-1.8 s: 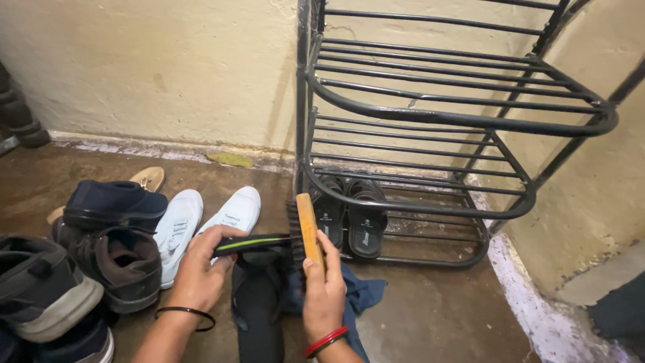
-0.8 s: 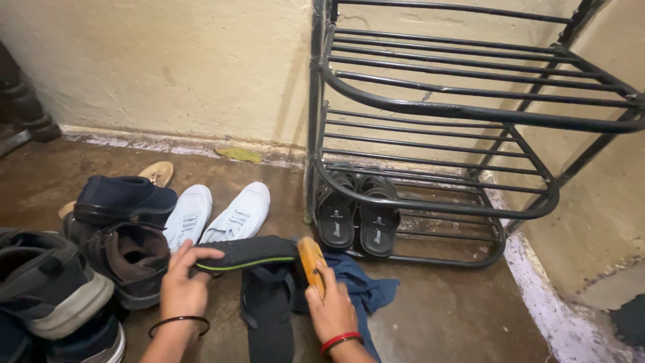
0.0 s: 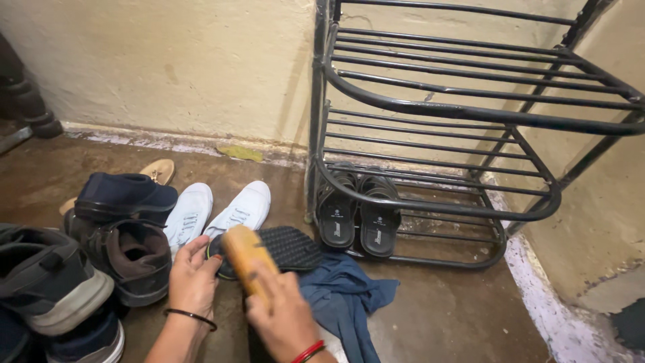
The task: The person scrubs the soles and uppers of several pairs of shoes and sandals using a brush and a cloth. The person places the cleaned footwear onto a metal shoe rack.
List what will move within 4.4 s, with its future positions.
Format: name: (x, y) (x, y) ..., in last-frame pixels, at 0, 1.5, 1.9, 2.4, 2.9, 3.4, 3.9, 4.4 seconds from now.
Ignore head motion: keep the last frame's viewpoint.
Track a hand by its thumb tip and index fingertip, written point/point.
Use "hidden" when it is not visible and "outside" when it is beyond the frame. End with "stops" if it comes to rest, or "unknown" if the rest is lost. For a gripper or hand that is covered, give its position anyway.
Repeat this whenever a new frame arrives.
wooden shoe brush: (250, 262) (301, 260) (316, 268) (308, 261) (306, 260) (314, 260) (307, 260) (291, 263)
black flip-flop with green stripe: (267, 252) (256, 266) (250, 271) (246, 275) (245, 284) (245, 283) (242, 272) (250, 282)
left hand: (217, 261)/(206, 241) (210, 283)/(204, 265) (210, 288)/(201, 266) (204, 297)/(195, 280) (203, 313)/(191, 294) (198, 317)/(187, 297) (195, 295)/(187, 272) (203, 300)/(201, 274)
right hand: (261, 299)/(266, 266) (296, 292)/(304, 266) (306, 288)/(319, 264) (296, 285)/(310, 265) (292, 283)/(307, 262) (302, 276)/(318, 261) (303, 284)/(317, 265) (282, 289)/(294, 262)

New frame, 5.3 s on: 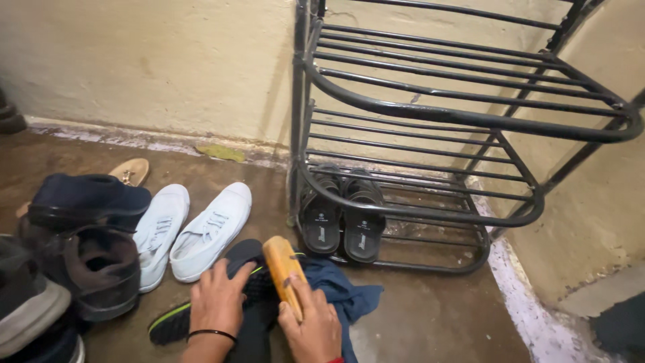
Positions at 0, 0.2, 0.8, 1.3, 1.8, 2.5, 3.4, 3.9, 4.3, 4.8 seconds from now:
wooden shoe brush: (285, 274) (308, 272) (313, 265) (245, 236) (259, 251) (259, 258) (268, 272) (270, 271) (268, 240) (273, 235)
black flip-flop with green stripe: (230, 297) (230, 303) (240, 290) (196, 269) (194, 266) (195, 263) (191, 273) (191, 270) (197, 263) (215, 244)
left hand: (243, 298)/(251, 261) (242, 306)/(246, 280) (236, 304)/(231, 276) (212, 256)/(194, 234) (213, 262)/(192, 232) (198, 264)/(174, 239) (176, 279)/(168, 249) (171, 274)/(165, 249) (152, 269)/(165, 251) (180, 240)/(160, 199)
right hand: (286, 307)/(295, 274) (304, 295)/(317, 271) (321, 273)/(322, 263) (261, 267)/(262, 234) (270, 258)/(272, 237) (265, 279)/(272, 251) (264, 298)/(276, 272) (266, 295)/(279, 273) (283, 255)/(280, 245) (292, 251)/(283, 244)

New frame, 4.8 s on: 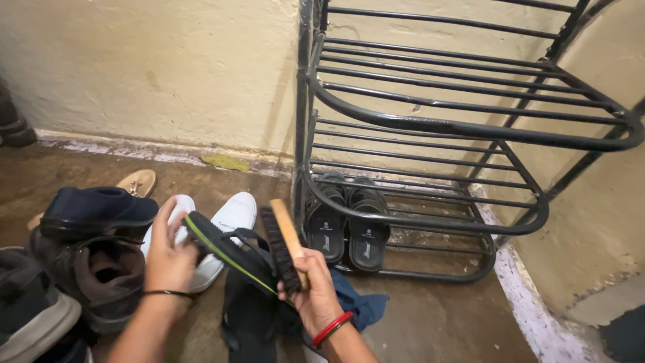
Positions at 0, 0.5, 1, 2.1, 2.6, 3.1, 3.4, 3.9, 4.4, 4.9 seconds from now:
wooden shoe brush: (284, 244) (290, 249) (268, 266) (241, 281) (211, 294) (215, 291) (250, 280) (256, 283) (241, 277) (247, 264)
black flip-flop with green stripe: (234, 254) (282, 280) (303, 327) stops
black flip-flop with green stripe: (251, 318) (248, 301) (211, 298) (220, 283) (232, 274) (238, 267) (228, 273) (239, 267) stops
left hand: (195, 249)/(176, 210) (248, 317)/(226, 308) (206, 285)/(192, 290) (183, 272)/(194, 266) (170, 259)/(185, 256) (165, 254)/(185, 251) (162, 253)/(183, 248) (202, 254)/(209, 250) (212, 266)/(213, 248) (212, 284)/(215, 258)
right hand: (303, 259)/(294, 253) (294, 268)/(296, 263) (284, 278)/(280, 272) (254, 318)/(259, 278) (225, 328)/(229, 287) (229, 328)/(233, 288) (251, 309)/(258, 276) (253, 317)/(264, 286) (247, 314)/(255, 278) (253, 296)/(259, 264)

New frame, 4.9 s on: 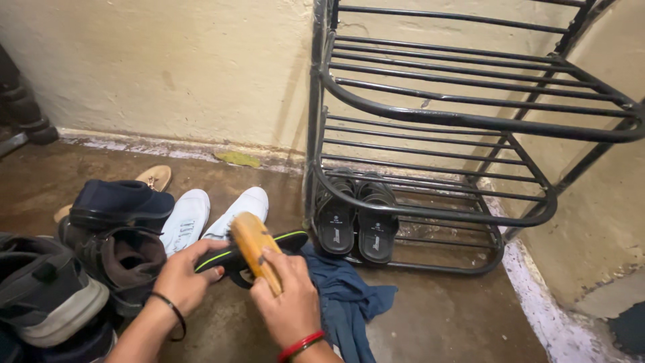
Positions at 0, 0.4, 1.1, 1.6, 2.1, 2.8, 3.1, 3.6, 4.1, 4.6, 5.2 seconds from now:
wooden shoe brush: (258, 252) (254, 260) (274, 263) (265, 271) (295, 253) (264, 267) (304, 250) (296, 224) (253, 237) (262, 244) (277, 252)
black flip-flop with green stripe: (250, 254) (243, 256) (231, 278) (239, 293) (231, 297) (235, 302) (241, 290) (248, 275) (242, 295) (233, 281) (216, 254)
left hand: (224, 273)/(227, 248) (212, 271)/(216, 249) (193, 309)/(203, 275) (220, 308)/(219, 281) (207, 307)/(217, 285) (218, 310)/(225, 285) (226, 309)/(226, 279) (238, 256)/(235, 235) (233, 269)/(234, 254) (219, 258)/(215, 242) (196, 239)/(187, 221)
right hand: (264, 282)/(269, 252) (267, 290)/(271, 259) (277, 287)/(284, 265) (271, 299)/(277, 276) (296, 285)/(297, 261) (279, 298)/(281, 272) (309, 261)/(320, 247) (298, 243)/(306, 219) (264, 281)/(260, 244) (271, 285)/(273, 249) (279, 282)/(281, 248)

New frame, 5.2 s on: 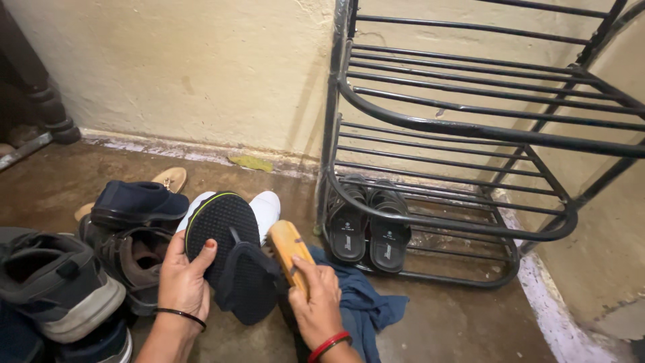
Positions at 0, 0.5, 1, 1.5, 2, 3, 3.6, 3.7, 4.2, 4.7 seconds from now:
wooden shoe brush: (291, 257) (284, 272) (302, 235) (276, 259) (297, 265) (280, 270) (250, 277) (274, 270) (285, 269) (307, 283)
black flip-flop with green stripe: (232, 257) (226, 271) (235, 244) (249, 264) (252, 270) (257, 264) (270, 260) (269, 265) (268, 268) (261, 277)
left hand: (212, 242)/(204, 224) (212, 261)/(204, 243) (224, 250)/(216, 228) (226, 282)/(218, 263) (218, 284)/(215, 264) (201, 262)/(205, 250) (214, 258)/(219, 240) (215, 263)/(221, 245) (214, 270)/(219, 255) (222, 282)/(209, 265)
right hand: (292, 288)/(295, 254) (290, 307)/(291, 275) (308, 267)/(311, 237) (284, 292)/(283, 257) (299, 293)/(302, 265) (286, 302)/(288, 272) (259, 315)/(261, 278) (272, 303)/(278, 269) (282, 300)/(292, 269) (304, 311)/(311, 284)

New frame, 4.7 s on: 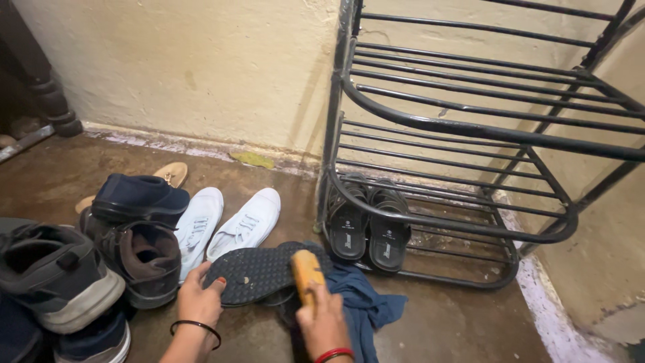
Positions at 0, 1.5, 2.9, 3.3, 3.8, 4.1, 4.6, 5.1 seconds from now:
wooden shoe brush: (308, 279) (330, 268) (286, 250) (268, 255) (332, 269) (316, 261) (346, 262) (324, 283)
black flip-flop with green stripe: (262, 273) (261, 277) (269, 263) (279, 265) (272, 278) (283, 271) (280, 272) (269, 268)
left hand: (224, 277)/(211, 260) (218, 297)/(211, 267) (225, 272)/(216, 244) (222, 280)/(230, 249) (224, 286)/(226, 269) (254, 284)/(245, 268) (239, 288)/(240, 271) (229, 267)/(211, 254)
right hand: (305, 308)/(312, 281) (319, 287)/(334, 267) (291, 276)/(294, 247) (283, 284)/(283, 254) (333, 294)/(337, 266) (317, 292)/(322, 263) (346, 288)/(353, 260) (326, 309)/(330, 279)

